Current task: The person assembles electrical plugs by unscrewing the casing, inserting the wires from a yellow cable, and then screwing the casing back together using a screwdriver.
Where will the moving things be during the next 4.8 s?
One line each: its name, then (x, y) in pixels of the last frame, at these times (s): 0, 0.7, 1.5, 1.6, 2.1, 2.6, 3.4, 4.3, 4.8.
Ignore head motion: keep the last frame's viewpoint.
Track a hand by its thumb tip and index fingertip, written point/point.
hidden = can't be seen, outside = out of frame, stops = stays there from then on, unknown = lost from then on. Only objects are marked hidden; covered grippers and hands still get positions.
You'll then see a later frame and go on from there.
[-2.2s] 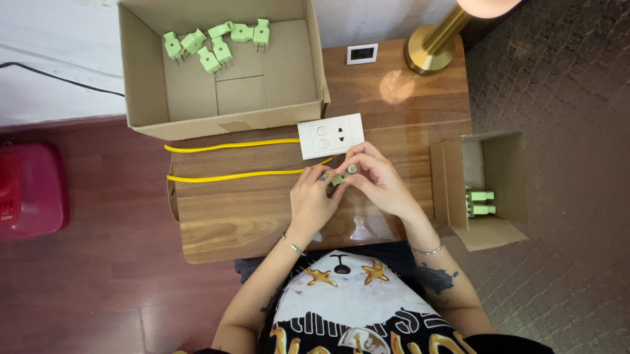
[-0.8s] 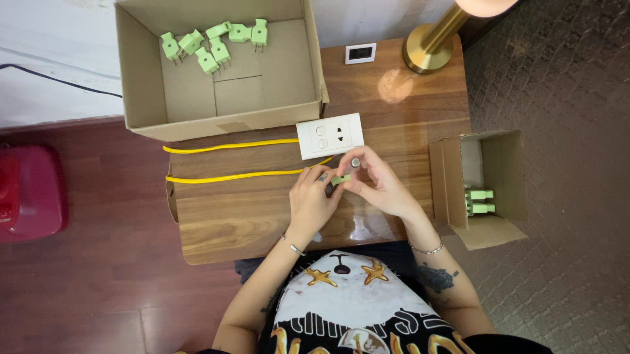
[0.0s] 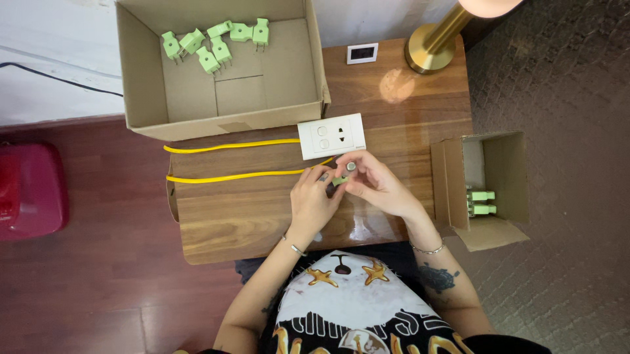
clear-handled tester screwdriver: (348, 170) (350, 170) (357, 171) (367, 170) (404, 145) (389, 134) stops
metal plug prong: hidden hidden hidden hidden (355, 167) (356, 166) hidden (356, 182) (356, 185)
metal plug prong: hidden hidden hidden hidden (358, 173) (358, 172) hidden hidden (356, 191)
left hand: (343, 188)/(338, 177) (345, 187)/(340, 174) (347, 185)/(343, 171) (346, 184)/(343, 171) (346, 183)/(342, 171) (347, 183)/(344, 170) (344, 187)/(336, 170) (340, 200)/(336, 181) (340, 200)/(339, 182)
right hand: (344, 186)/(336, 159) (343, 184)/(340, 159) (347, 177)/(351, 166) (358, 173)/(361, 164) (399, 146)/(405, 146) (392, 152)/(392, 150) (359, 173)/(357, 169) (350, 187)/(349, 176) (349, 197)/(348, 180)

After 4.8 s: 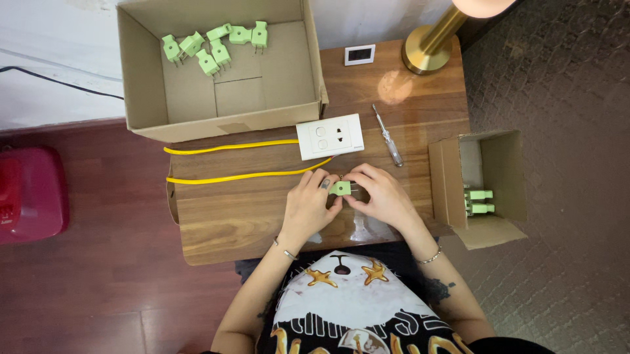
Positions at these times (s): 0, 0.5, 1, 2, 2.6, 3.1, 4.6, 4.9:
green plug cover: (341, 188) (341, 188) (355, 172) (348, 170) (351, 167) (361, 164) stops
right hand: (348, 197)/(346, 180) (348, 198)/(345, 180) (360, 185)/(359, 166) (359, 174)/(352, 170) (361, 173)/(356, 168) (368, 174)/(365, 169) (358, 184)/(355, 185) (360, 182)/(356, 182)

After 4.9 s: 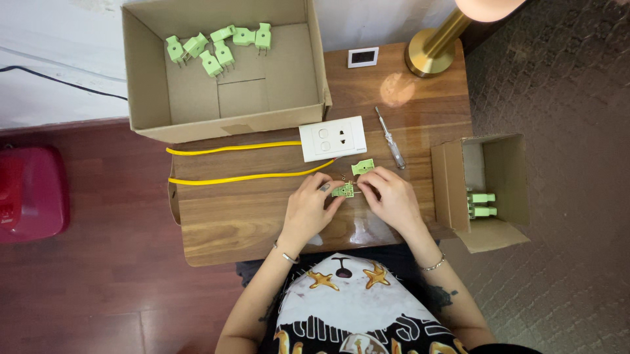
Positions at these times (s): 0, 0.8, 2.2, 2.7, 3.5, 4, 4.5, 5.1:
yellow cable: (248, 177) (248, 177) (248, 177) (248, 177) (248, 190) stops
left hand: (343, 200)/(342, 186) (342, 198)/(342, 185) (342, 199)/(342, 186) (322, 175)/(323, 166) (325, 194)/(331, 191) stops
right hand: (361, 185)/(358, 184) (368, 183)/(367, 181) (366, 188)/(365, 186) (351, 198)/(351, 183) stops

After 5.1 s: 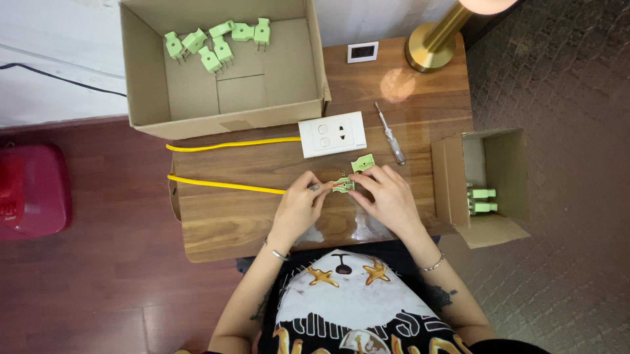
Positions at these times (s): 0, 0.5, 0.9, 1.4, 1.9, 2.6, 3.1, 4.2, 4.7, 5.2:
right hand: (351, 192)/(352, 180) (353, 193)/(353, 180) (365, 185)/(363, 180) (364, 185)/(363, 183) (361, 189)/(356, 189) (357, 189)/(355, 189) (371, 177)/(370, 175) (361, 181)/(359, 181) (352, 185)/(351, 183) (352, 184)/(351, 183)

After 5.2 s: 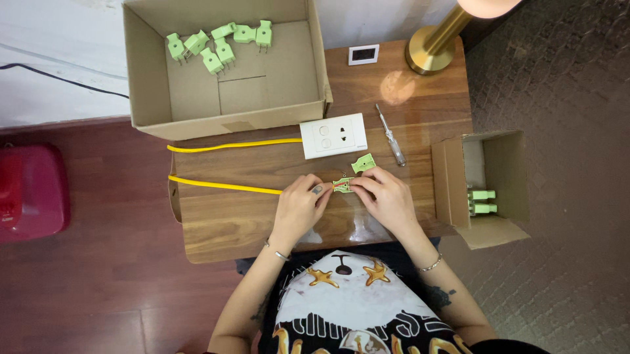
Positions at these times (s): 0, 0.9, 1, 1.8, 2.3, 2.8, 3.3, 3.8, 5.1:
green plug cover: (363, 163) (362, 163) (362, 164) (367, 167) (369, 164) (368, 165) (345, 185) stops
left hand: (327, 190)/(330, 188) (328, 191)/(330, 188) (327, 191)/(330, 188) (327, 191)/(330, 189) (327, 191)/(329, 189) (327, 191)/(329, 189) (327, 192)/(329, 189) (327, 191)/(329, 188) (343, 193)/(339, 187)
right hand: (353, 185)/(352, 184) (364, 177)/(357, 173) (368, 174)/(359, 167) (375, 170)/(366, 159) (370, 176)/(372, 154) (368, 177)/(373, 159) (349, 195)/(347, 178) (348, 194)/(345, 178) (350, 190)/(350, 185)

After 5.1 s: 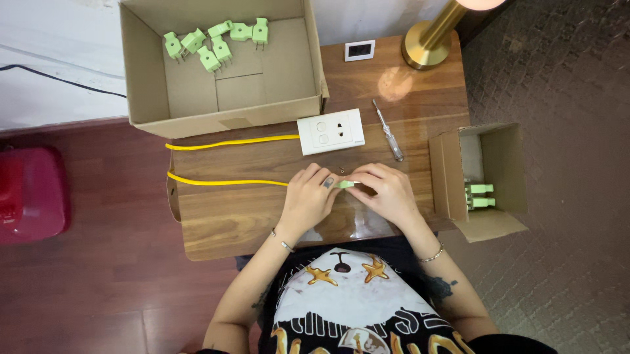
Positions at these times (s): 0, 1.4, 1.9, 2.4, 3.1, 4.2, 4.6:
left hand: (341, 189)/(337, 183) (327, 182)/(335, 179) (326, 182)/(331, 179) (330, 180)/(330, 183) (327, 177)/(327, 174) (339, 187)/(338, 184) (338, 189)/(339, 184)

